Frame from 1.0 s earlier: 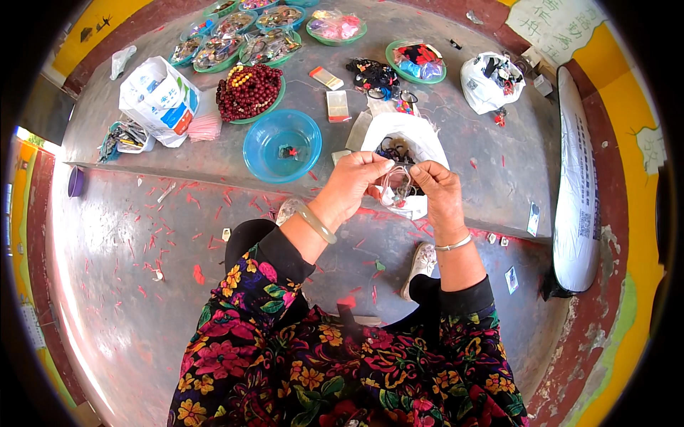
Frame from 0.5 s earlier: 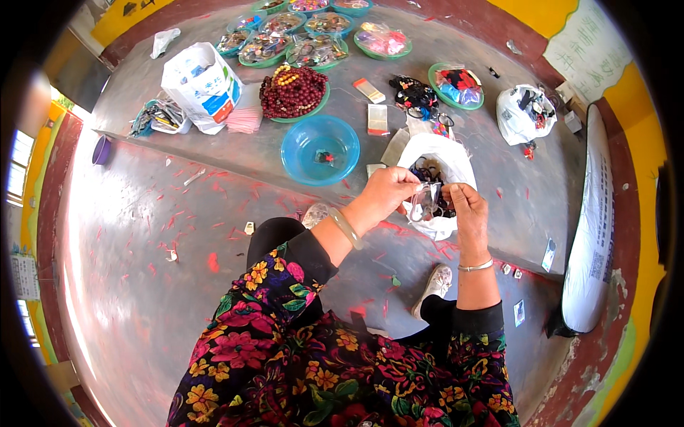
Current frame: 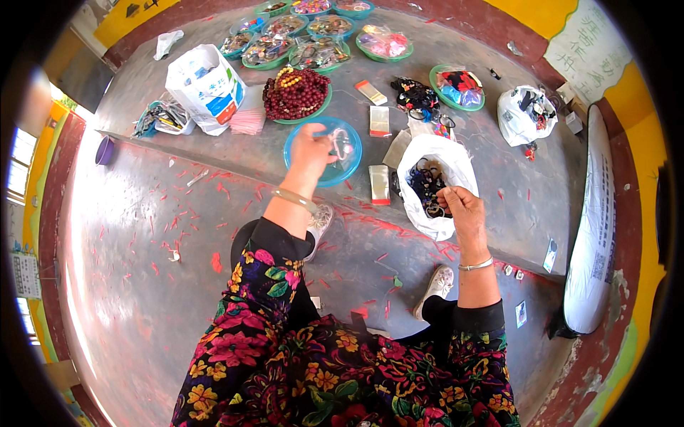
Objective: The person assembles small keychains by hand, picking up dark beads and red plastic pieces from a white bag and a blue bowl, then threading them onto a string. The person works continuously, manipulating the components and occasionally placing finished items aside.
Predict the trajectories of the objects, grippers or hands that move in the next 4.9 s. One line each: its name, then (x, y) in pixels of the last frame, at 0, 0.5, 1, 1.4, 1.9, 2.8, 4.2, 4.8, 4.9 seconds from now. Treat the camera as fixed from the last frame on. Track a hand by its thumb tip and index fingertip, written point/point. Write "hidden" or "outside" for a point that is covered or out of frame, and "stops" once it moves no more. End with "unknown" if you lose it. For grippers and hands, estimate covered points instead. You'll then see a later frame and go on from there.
bracelet in clear packet: (340, 145) (314, 151) stops
stack of clear bags with red edge: (379, 184) (379, 184) (379, 184) (393, 174) (406, 167) (507, 204) (490, 204) (433, 205) (410, 201)
left hand: (332, 137)/(329, 131) (365, 165)/(362, 167) (375, 196)/(362, 196) (378, 193)/(366, 186) (389, 177)/(390, 169) (441, 204)/(446, 198) (439, 217)/(443, 213) (404, 209)/(405, 202) (389, 204)/(392, 197)
right hand: (446, 190)/(440, 195) (452, 192)/(445, 197) (467, 192)/(458, 197) (464, 195)/(456, 199) (443, 195)/(438, 199) (447, 190)/(450, 190) (453, 190)/(454, 187) (500, 183)/(496, 181) (497, 182)/(492, 181)

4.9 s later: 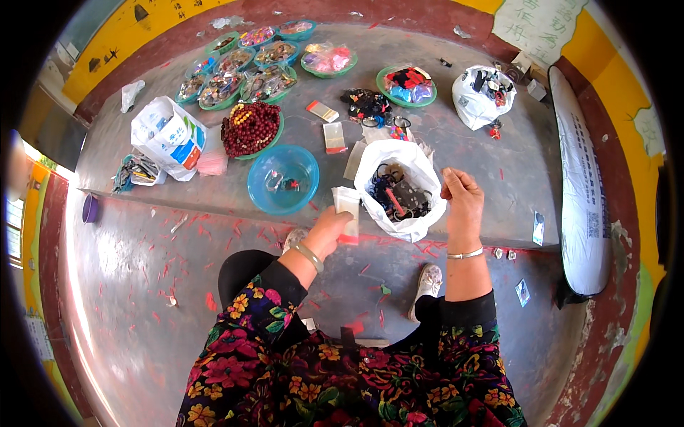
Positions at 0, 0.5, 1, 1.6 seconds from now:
stack of clear bags with red edge: (346, 215) (336, 192) stops
single clear bag with red edge: (415, 193) (408, 200) (393, 192) (387, 189)
left hand: (352, 217)/(354, 210) (334, 208)/(332, 204) (387, 197)/(391, 182) (381, 194)/(384, 194)
right hand: (448, 172)/(444, 172) (436, 177)/(432, 179) (415, 185)/(411, 187) (393, 207)/(390, 205)

